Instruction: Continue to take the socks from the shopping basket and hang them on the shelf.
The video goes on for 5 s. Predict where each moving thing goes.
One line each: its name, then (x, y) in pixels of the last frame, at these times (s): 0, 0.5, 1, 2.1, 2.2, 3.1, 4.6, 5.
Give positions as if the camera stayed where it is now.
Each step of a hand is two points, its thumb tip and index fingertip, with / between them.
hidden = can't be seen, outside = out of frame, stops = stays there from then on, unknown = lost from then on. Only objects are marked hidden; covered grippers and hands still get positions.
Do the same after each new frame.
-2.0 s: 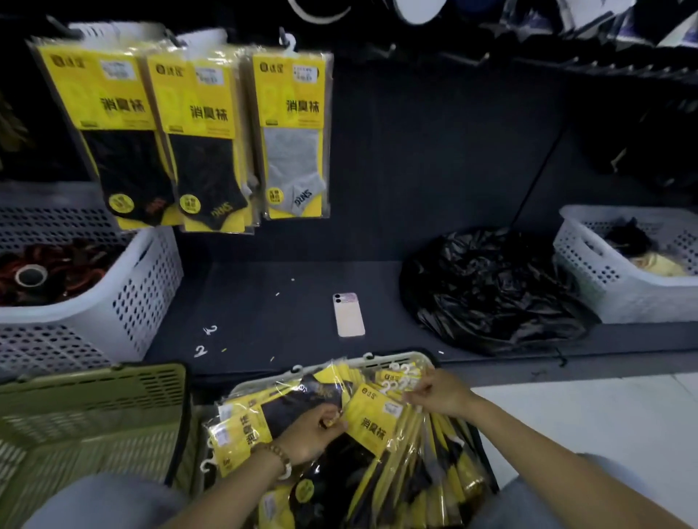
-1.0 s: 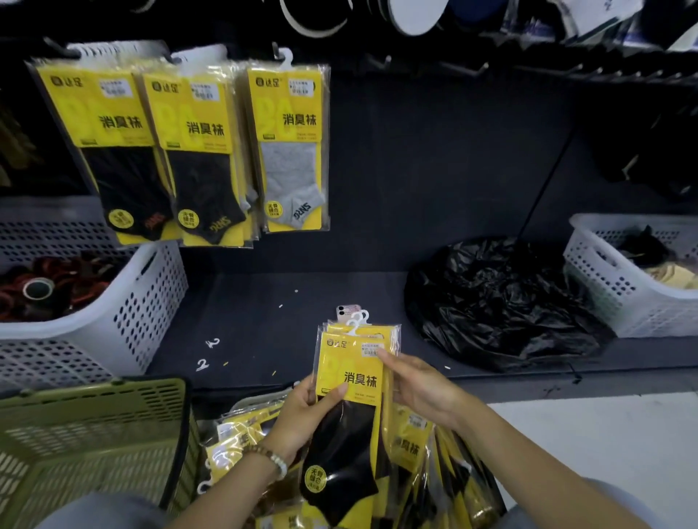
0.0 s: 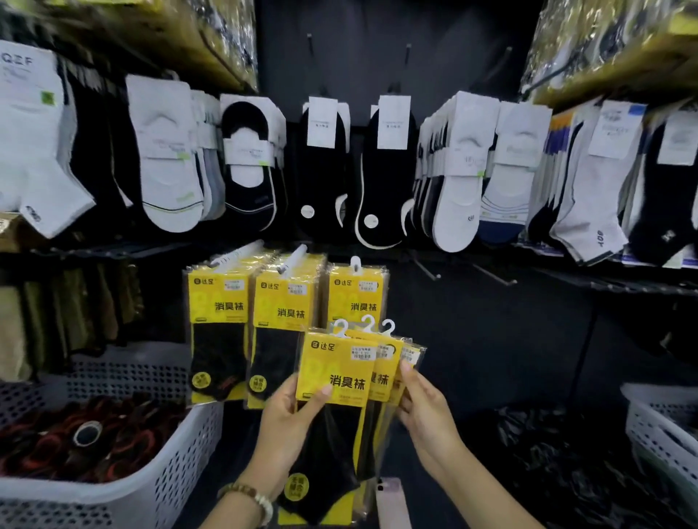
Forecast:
yellow pack of plain black socks: (327, 425) (263, 362) (259, 353) (271, 364) (272, 360) (337, 380) (352, 321) (352, 321)
pack of black socks with olive logo: (378, 398) (297, 344) (290, 331) (368, 352) (365, 348) (356, 280) hidden hidden
yellow pack of dark grey socks: (397, 393) (358, 367) (350, 332) (326, 338) (326, 338) hidden hidden hidden
left hand: (330, 387)/(328, 371) (256, 318)/(248, 305) (248, 311)/(239, 300) (261, 315)/(256, 305) (262, 313)/(257, 302) (336, 335)/(332, 321) outside outside
right hand: (400, 364)/(378, 364) (387, 305)/(375, 308) (369, 292)/(379, 292) (386, 292)/(377, 292) (375, 289)/(366, 290) (349, 317)/(343, 315) outside outside

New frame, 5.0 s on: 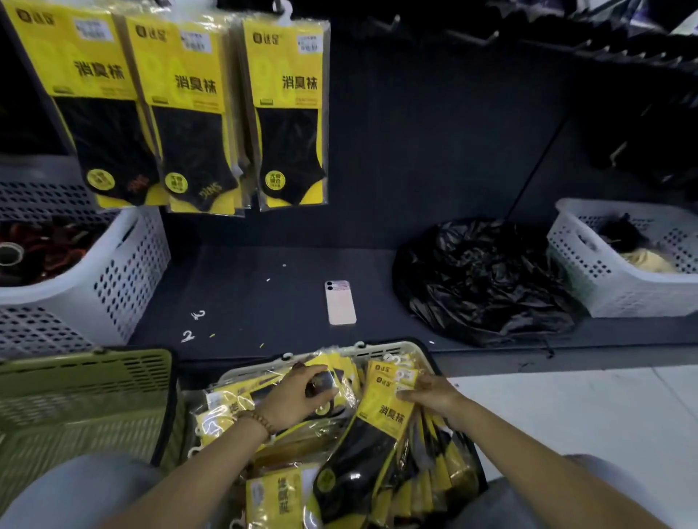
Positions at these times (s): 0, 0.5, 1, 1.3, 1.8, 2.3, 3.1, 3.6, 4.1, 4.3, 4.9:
yellow pack of plain black socks: (369, 438) (384, 396) (352, 349) (322, 293) (311, 206) (286, 133) (288, 19) (288, 19) hidden hidden hidden
pack of black socks with red logo: hidden hidden (318, 273) (272, 231) (138, 175) (111, 126) (229, 150) (301, 132) (282, 106) (286, 100) outside
pack of black socks with olive logo: hidden hidden (304, 268) (248, 217) (216, 210) (191, 160) (155, 61) (147, 122) (170, 99) (182, 101) (236, 140)
left hand: (336, 387)/(330, 363) (334, 375)/(330, 360) (332, 303)/(338, 292) (303, 242)/(293, 227) (113, 103)/(133, 120) (76, 43)/(104, 70) (207, 63)/(214, 77) (89, 28)/(111, 91) (122, 22)/(150, 81) (142, 29)/(175, 72) (212, 57)/(233, 72)
right hand: (396, 397)/(405, 388) (400, 344)/(403, 340) (375, 273)/(367, 272) (350, 222)/(357, 220) (343, 139)/(346, 130) (303, 60)/(310, 59) (260, 83)/(276, 107) (327, 57)/(318, 62) (305, 57)/(305, 60) (311, 63)/(315, 67) (277, 70)/(262, 85)

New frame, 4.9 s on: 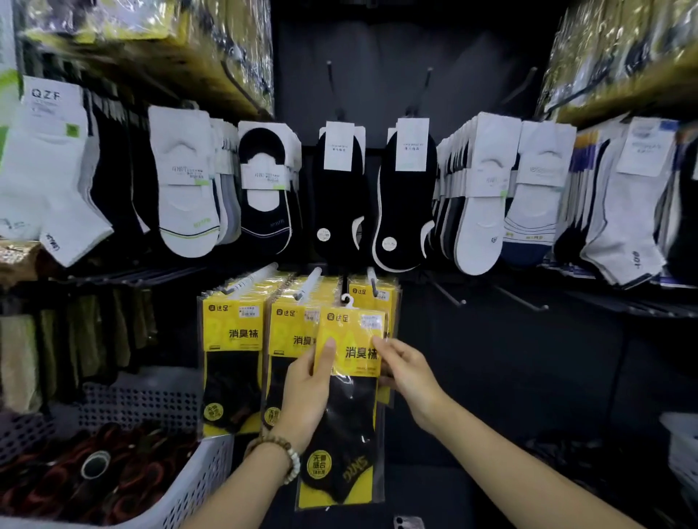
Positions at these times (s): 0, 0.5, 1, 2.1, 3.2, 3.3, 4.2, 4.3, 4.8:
pack of black socks with olive logo: (346, 406) (395, 388) (377, 354) (375, 349) (375, 349) (375, 349) hidden hidden hidden
pack of grey socks with dark logo: hidden hidden hidden outside outside outside (378, 375) (373, 370) (370, 348)
yellow pack of plain black socks: hidden hidden hidden hidden outside outside (302, 365) (302, 364) (305, 385)
pack of black socks with red logo: hidden hidden hidden hidden outside outside (257, 322) (257, 318) (259, 338)
left hand: (332, 339)/(344, 345) (368, 349)/(356, 332) (364, 331)/(346, 320) outside outside outside (286, 315)/(278, 333) (283, 317)/(281, 332) (289, 331)/(288, 347)
right hand: (374, 339)/(360, 347) (409, 325)/(404, 336) (394, 317)/(395, 326) outside outside outside (393, 325)/(389, 324) (385, 322)/(382, 325) (393, 338)/(404, 341)

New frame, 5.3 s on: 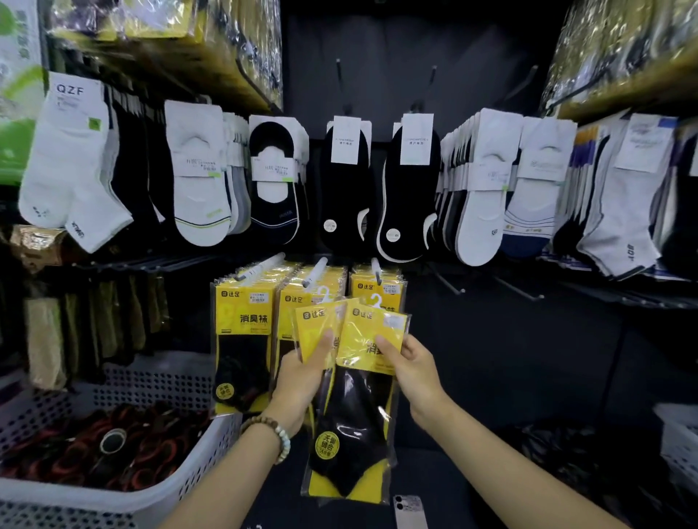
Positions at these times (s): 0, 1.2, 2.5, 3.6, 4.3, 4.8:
yellow pack of plain black socks: (358, 404) (375, 335) hidden hidden hidden hidden
pack of black socks with red logo: (316, 354) (322, 384) (380, 347) (371, 323) stops
pack of black socks with olive logo: hidden hidden hidden outside outside (366, 527)
left hand: (330, 327)/(330, 344) (313, 323)/(314, 344) (369, 315)/(351, 308) outside outside outside
right hand: (376, 337)/(376, 331) (397, 328)/(410, 326) (395, 301)/(395, 302) outside outside outside

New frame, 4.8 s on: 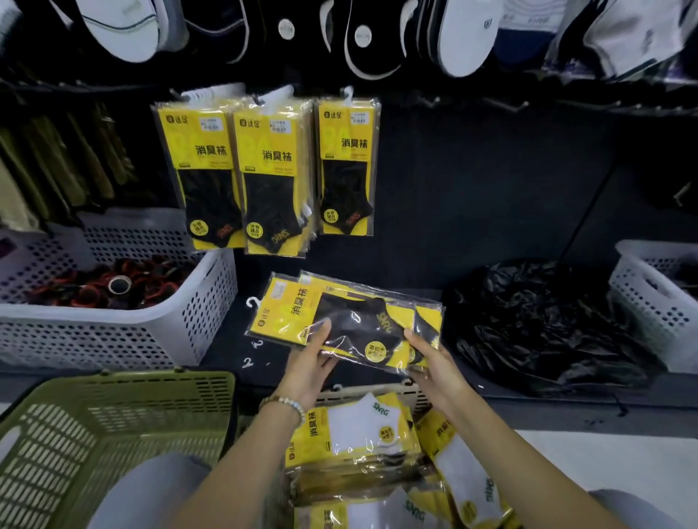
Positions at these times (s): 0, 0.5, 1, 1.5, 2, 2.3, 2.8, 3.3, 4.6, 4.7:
pack of black socks with olive logo: (333, 322) (337, 274) (348, 257) (366, 188) (360, 193) (349, 182) (349, 180) (344, 121) hidden hidden
yellow pack of plain black socks: (425, 325) (371, 310) (302, 291) (274, 218) (278, 218) (279, 215) (281, 210) (313, 228) (349, 168) (349, 139)
pack of white socks with green logo: hidden hidden hidden hidden hidden hidden hidden hidden (289, 232) (304, 236)
left hand: (332, 324)/(332, 328) (352, 278)/(342, 267) (308, 220)/(312, 237) (248, 154)/(245, 179) (249, 154)/(259, 176) (249, 151)/(255, 178) (252, 143)/(253, 179) (290, 153)/(297, 168) (267, 147)/(269, 150) (283, 149)/(283, 153)
right hand: (400, 332)/(410, 332) (367, 247)/(373, 232) (363, 219)/(358, 233) (377, 150)/(374, 151) (377, 161)/(375, 159) (363, 149)/(363, 146) (360, 151)/(361, 148) (323, 171)/(334, 167) (366, 162)/(364, 171) (344, 157)/(338, 169)

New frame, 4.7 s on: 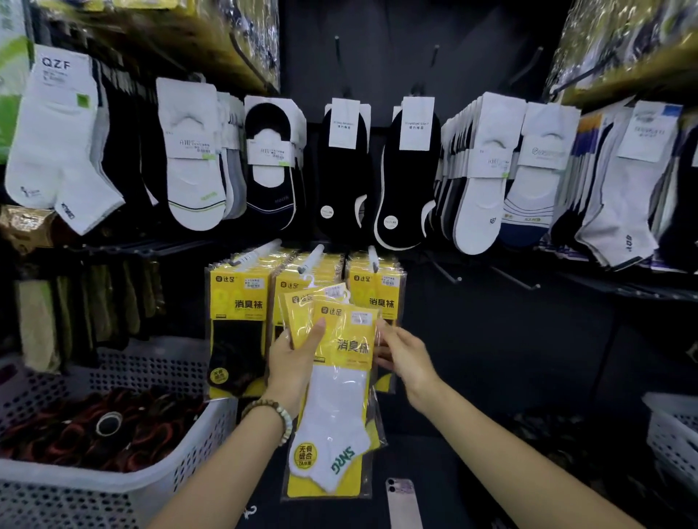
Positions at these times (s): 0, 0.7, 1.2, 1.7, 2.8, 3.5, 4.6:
pack of white socks with green logo: (334, 401) (384, 359) (371, 335) (375, 287) hidden hidden hidden
yellow pack of plain black socks: (299, 319) (302, 363) (305, 365) (376, 390) (375, 327) stops
pack of white socks with green logo: outside outside outside outside outside outside (385, 478)
bunch of white sock packs: hidden hidden hidden hidden hidden outside (325, 455)
left hand: (323, 317)/(320, 317) (286, 306)/(292, 320) (294, 308)/(297, 316) (364, 327)/(367, 324) (364, 503)/(348, 476) outside (353, 411)/(344, 397)
right hand: (377, 322)/(369, 331) (401, 290)/(394, 289) (398, 306)/(407, 314) (398, 310)/(390, 308) (401, 487)/(403, 483) outside (392, 412)/(393, 395)

